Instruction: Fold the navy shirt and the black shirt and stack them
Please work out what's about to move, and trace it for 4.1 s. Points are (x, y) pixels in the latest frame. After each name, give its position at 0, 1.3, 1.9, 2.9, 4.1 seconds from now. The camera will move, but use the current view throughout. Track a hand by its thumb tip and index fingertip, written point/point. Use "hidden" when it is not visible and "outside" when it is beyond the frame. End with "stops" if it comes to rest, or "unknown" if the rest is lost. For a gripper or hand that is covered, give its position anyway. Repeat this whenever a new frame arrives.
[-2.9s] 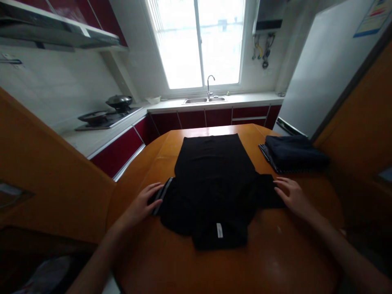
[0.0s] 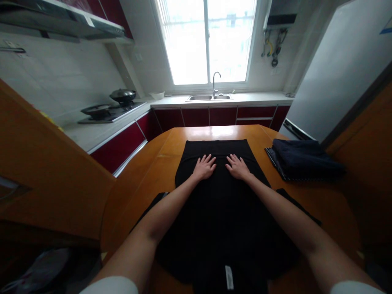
left hand: (215, 165)/(215, 158) (198, 147)/(194, 143) (214, 198)/(214, 184) outside/(226, 263) (185, 225)/(192, 215)
right hand: (227, 165)/(228, 157) (237, 150)/(239, 145) (244, 201)/(241, 188) outside/(238, 263) (243, 227)/(235, 216)

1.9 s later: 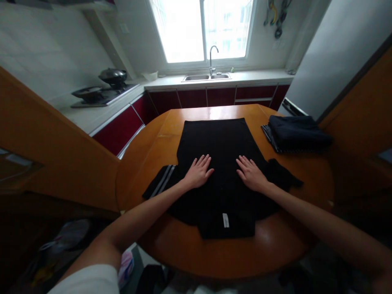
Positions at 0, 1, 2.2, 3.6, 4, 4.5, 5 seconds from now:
left hand: (212, 169)/(211, 158) (214, 252)/(222, 211) (188, 188)/(193, 181) (163, 180)/(157, 169) (177, 156)/(175, 151) (174, 166)/(175, 163) (183, 187)/(186, 174)
right hand: (238, 171)/(237, 160) (242, 239)/(231, 211) (236, 187)/(231, 181) (187, 191)/(180, 188) (197, 171)/(196, 166) (199, 180)/(194, 174) (199, 182)/(193, 174)

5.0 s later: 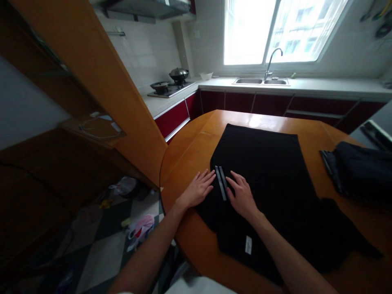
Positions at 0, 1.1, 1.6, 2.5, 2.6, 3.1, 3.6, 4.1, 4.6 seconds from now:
left hand: (213, 186)/(218, 175) (200, 220)/(210, 213) (219, 175)/(220, 164) (222, 157)/(223, 151) (216, 154)/(216, 149) (213, 158)/(211, 149) (212, 159)/(212, 149) (211, 157)/(212, 149) (211, 161)/(213, 149)

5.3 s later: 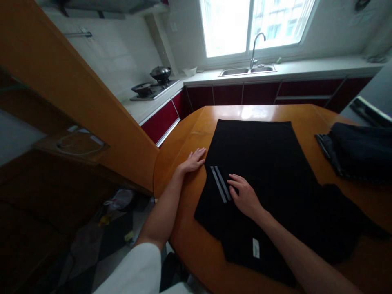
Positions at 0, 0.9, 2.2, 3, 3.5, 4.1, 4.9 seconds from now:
black shirt with striped sleeve: (257, 176) (257, 175) (250, 171) (251, 171) (249, 171) (254, 173) (256, 172)
left hand: (205, 160)/(206, 149) (202, 152)/(204, 146) (237, 179)/(243, 169) (238, 179)/(243, 169) (237, 179)/(243, 169) (270, 206)/(282, 199) (215, 161)/(219, 158)
right hand: (231, 187)/(225, 182) (231, 187)/(225, 182) (349, 214)/(356, 214) (336, 177)/(326, 175) (306, 174)/(308, 177) (310, 172)/(315, 169) (315, 175)/(310, 173)

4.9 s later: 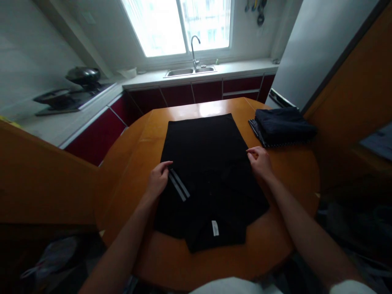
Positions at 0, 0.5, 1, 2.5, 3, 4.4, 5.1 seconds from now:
left hand: (168, 166)/(173, 162) (167, 165)/(171, 162) (168, 165)/(172, 162) (183, 173)/(181, 162) (184, 173)/(181, 162) (183, 172)/(182, 162) (161, 166)/(157, 158)
right hand: (249, 154)/(246, 153) (253, 193)/(251, 191) (266, 203)/(264, 205) (229, 166)/(234, 153) (232, 162)/(240, 150) (244, 136)/(241, 135) (247, 136)/(242, 138)

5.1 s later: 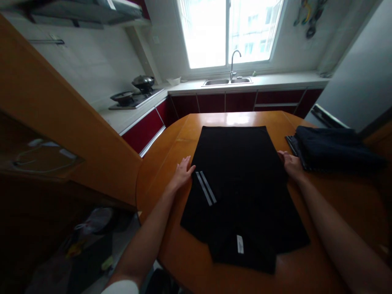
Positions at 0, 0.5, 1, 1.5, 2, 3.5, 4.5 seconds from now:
left hand: (192, 165)/(189, 157) (192, 167)/(189, 159) (192, 165)/(188, 159) (189, 164)/(187, 159) (188, 165)/(188, 160) (222, 278)/(233, 233) (213, 215)/(217, 203)
right hand: (283, 151)/(276, 152) (286, 159)/(280, 155) (287, 172)/(285, 163) (289, 171)/(286, 164) (289, 171)/(288, 166) (265, 278)/(253, 240) (261, 215)/(260, 202)

